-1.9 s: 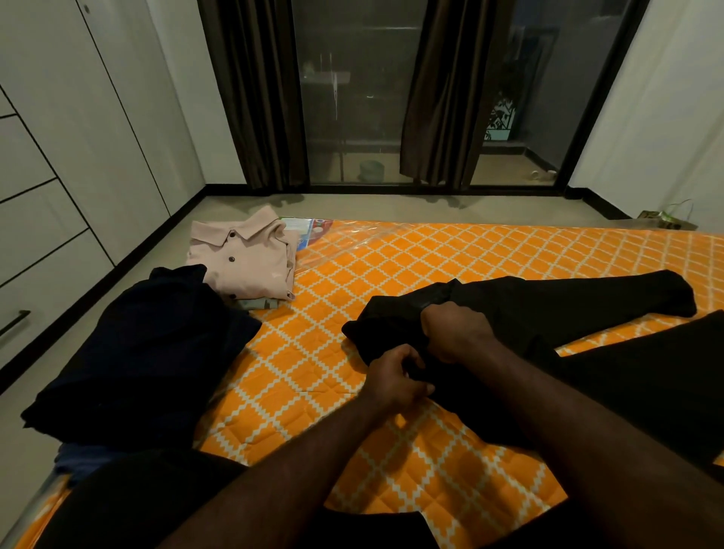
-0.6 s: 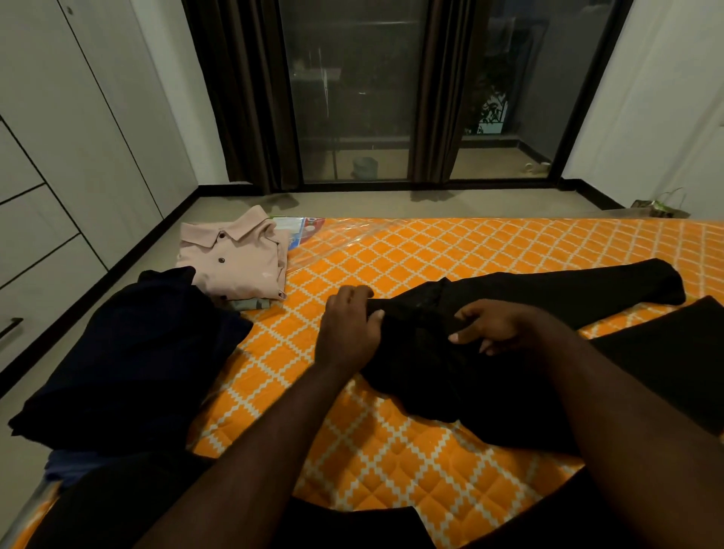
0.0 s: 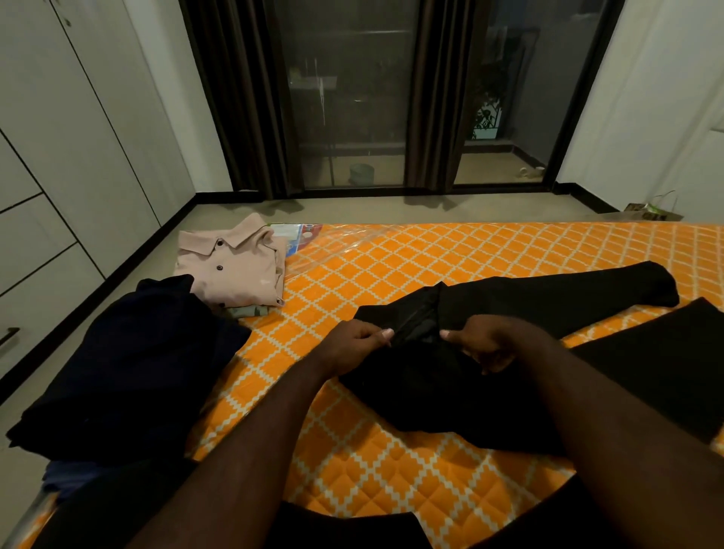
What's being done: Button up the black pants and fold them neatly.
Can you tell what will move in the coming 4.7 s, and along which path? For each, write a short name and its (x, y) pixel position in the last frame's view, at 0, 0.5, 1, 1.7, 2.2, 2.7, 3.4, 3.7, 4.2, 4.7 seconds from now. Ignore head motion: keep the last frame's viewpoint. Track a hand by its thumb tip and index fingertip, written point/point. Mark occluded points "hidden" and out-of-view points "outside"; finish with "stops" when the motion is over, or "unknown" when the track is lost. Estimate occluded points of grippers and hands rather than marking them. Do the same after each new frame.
black pants: (503, 371) (508, 359) (503, 363) (509, 366) (514, 370) (511, 370) (515, 365) (497, 359) (499, 362) (500, 353)
left hand: (392, 330)/(387, 352) (384, 366)/(376, 366) (364, 335)/(366, 336) (369, 329)/(374, 331) (364, 309)/(370, 312) (370, 350)/(369, 334) (366, 325)/(379, 321) (295, 280)/(310, 277) (313, 326)/(290, 307) (301, 260)/(310, 278)
right hand: (441, 329)/(470, 357) (437, 340)/(443, 312) (490, 326)/(510, 324) (449, 353)/(451, 351) (496, 350)/(503, 354) (485, 332)/(484, 338) (491, 319)/(481, 329) (551, 289)/(525, 307) (518, 306)/(537, 312) (527, 258)/(532, 265)

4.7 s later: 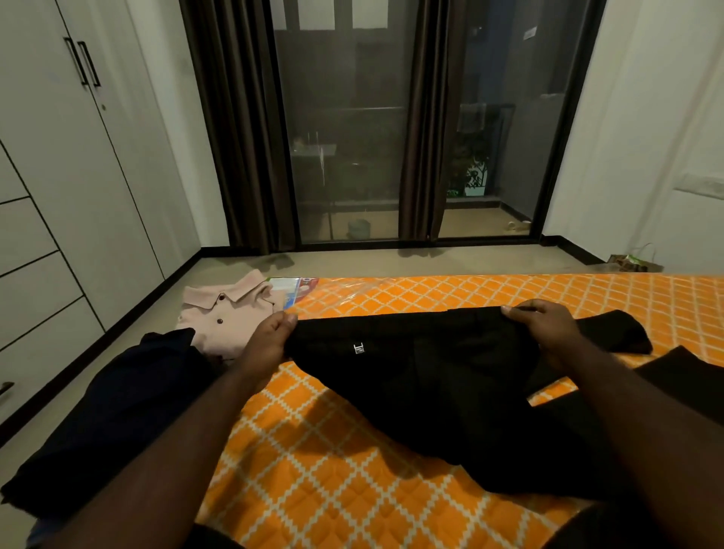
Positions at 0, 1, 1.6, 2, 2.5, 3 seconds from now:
black pants: (481, 402) (488, 397) (471, 404) (447, 399) (385, 257) outside
left hand: (294, 315)/(302, 330) (357, 328)/(350, 340) (370, 340)/(359, 327) (354, 333)/(346, 315) (282, 89)/(251, 52) outside
right hand: (501, 310)/(506, 316) (375, 340)/(372, 335) (408, 345)/(415, 312) (419, 361)/(402, 324) (405, 135)/(397, 91) outside

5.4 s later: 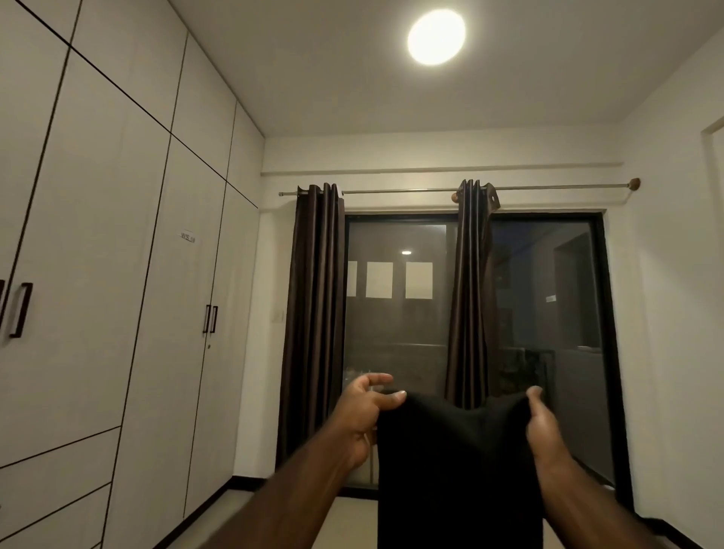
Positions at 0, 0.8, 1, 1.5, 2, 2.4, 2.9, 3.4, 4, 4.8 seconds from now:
black pants: (458, 481) (429, 516) (427, 513) (434, 523) (435, 527) (441, 535) (437, 536) (442, 540) outside outside
left hand: (406, 401)/(397, 385) (382, 426)/(368, 388) (401, 430)/(363, 365) (395, 454)/(380, 387) (387, 462)/(393, 449) (379, 468)/(393, 465) (386, 475)/(396, 463) (387, 478)/(388, 462) (382, 475)/(386, 462) (376, 455)/(377, 448)
right hand: (519, 381)/(470, 399) (469, 461)/(464, 470) (467, 445)/(460, 457) (464, 471)/(468, 490) (465, 477)/(459, 492) (470, 482)/(467, 507) (470, 490)/(461, 494) (474, 491)/(472, 496) (477, 488)/(473, 482) (477, 488)/(473, 489)

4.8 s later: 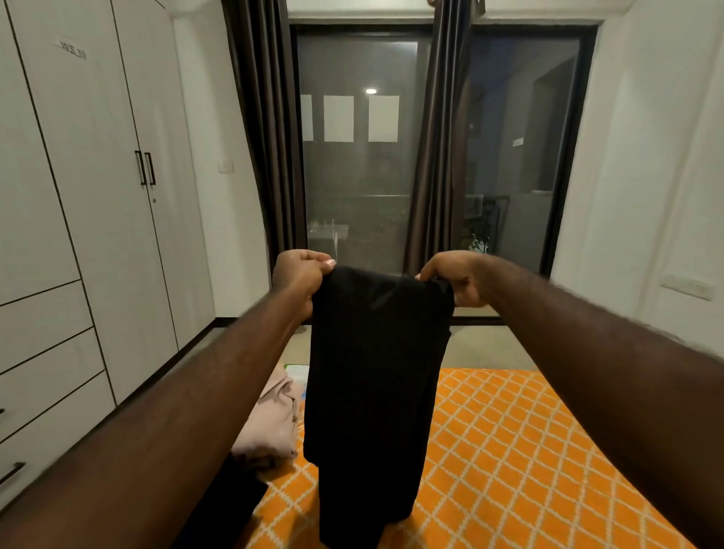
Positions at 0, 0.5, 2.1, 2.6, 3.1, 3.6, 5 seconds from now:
black pants: (373, 402) (386, 400) (376, 437) (377, 459) (377, 482) (374, 470) (377, 478)
left hand: (331, 265)/(332, 260) (353, 281)/(347, 274) (376, 483)/(380, 471) unknown
right hand: (423, 284)/(420, 287) (429, 290)/(431, 300) (436, 485)/(431, 494) unknown

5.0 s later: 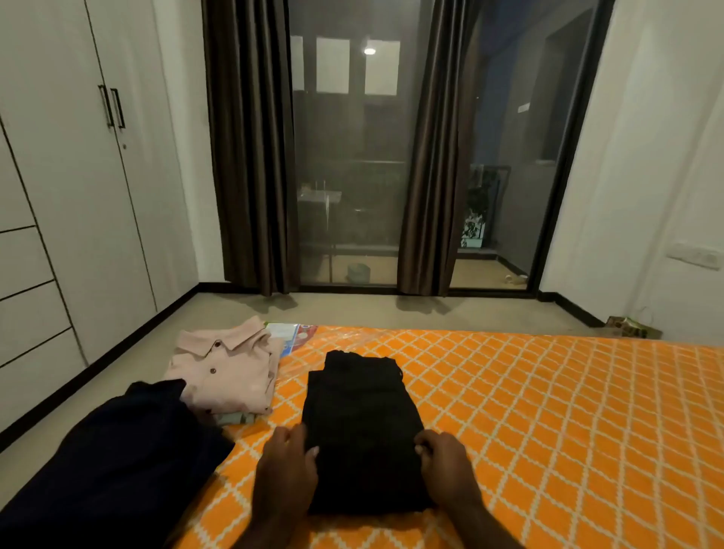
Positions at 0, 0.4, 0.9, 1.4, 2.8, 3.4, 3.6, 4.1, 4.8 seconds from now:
black pants: (363, 436) (365, 432) (366, 431) (364, 424) (369, 441) (372, 449) (370, 461) (363, 471) (366, 469)
left hand: (314, 448)/(308, 441) (303, 479)/(334, 442) (333, 485)/(322, 463) (296, 474)/(313, 437) (315, 423)/(311, 420) (312, 411)/(314, 418) (311, 416)/(309, 429) (330, 436)/(319, 419) (364, 442)/(364, 432)
right hand: (423, 451)/(413, 449) (420, 469)/(415, 462) (441, 493)/(413, 448) (429, 472)/(415, 443) (428, 430)/(429, 450) (431, 416)/(423, 419) (425, 424)/(419, 429) (385, 427)/(394, 404) (366, 453)/(366, 426)

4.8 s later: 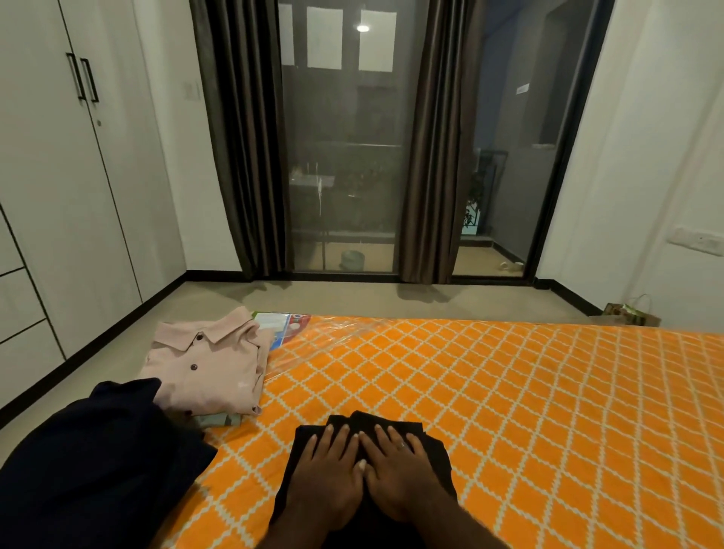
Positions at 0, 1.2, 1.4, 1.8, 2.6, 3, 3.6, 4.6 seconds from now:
black pants: (364, 475) (348, 502) (361, 486) (361, 486) (362, 478) (364, 479) (359, 468) (36, 471)
left hand: (362, 447)/(361, 434) (359, 489)/(313, 438) (357, 457)/(315, 415) (349, 456)/(335, 454) (334, 443)/(292, 430) (340, 449)/(312, 455) (340, 444)/(327, 428) outside/(8, 455)
right hand: (364, 458)/(364, 427) (359, 462)/(395, 452) (373, 448)/(422, 435) (378, 444)/(401, 448) (387, 426)/(444, 422) (379, 447)/(399, 465) (382, 432)/(377, 443) (101, 395)/(143, 392)

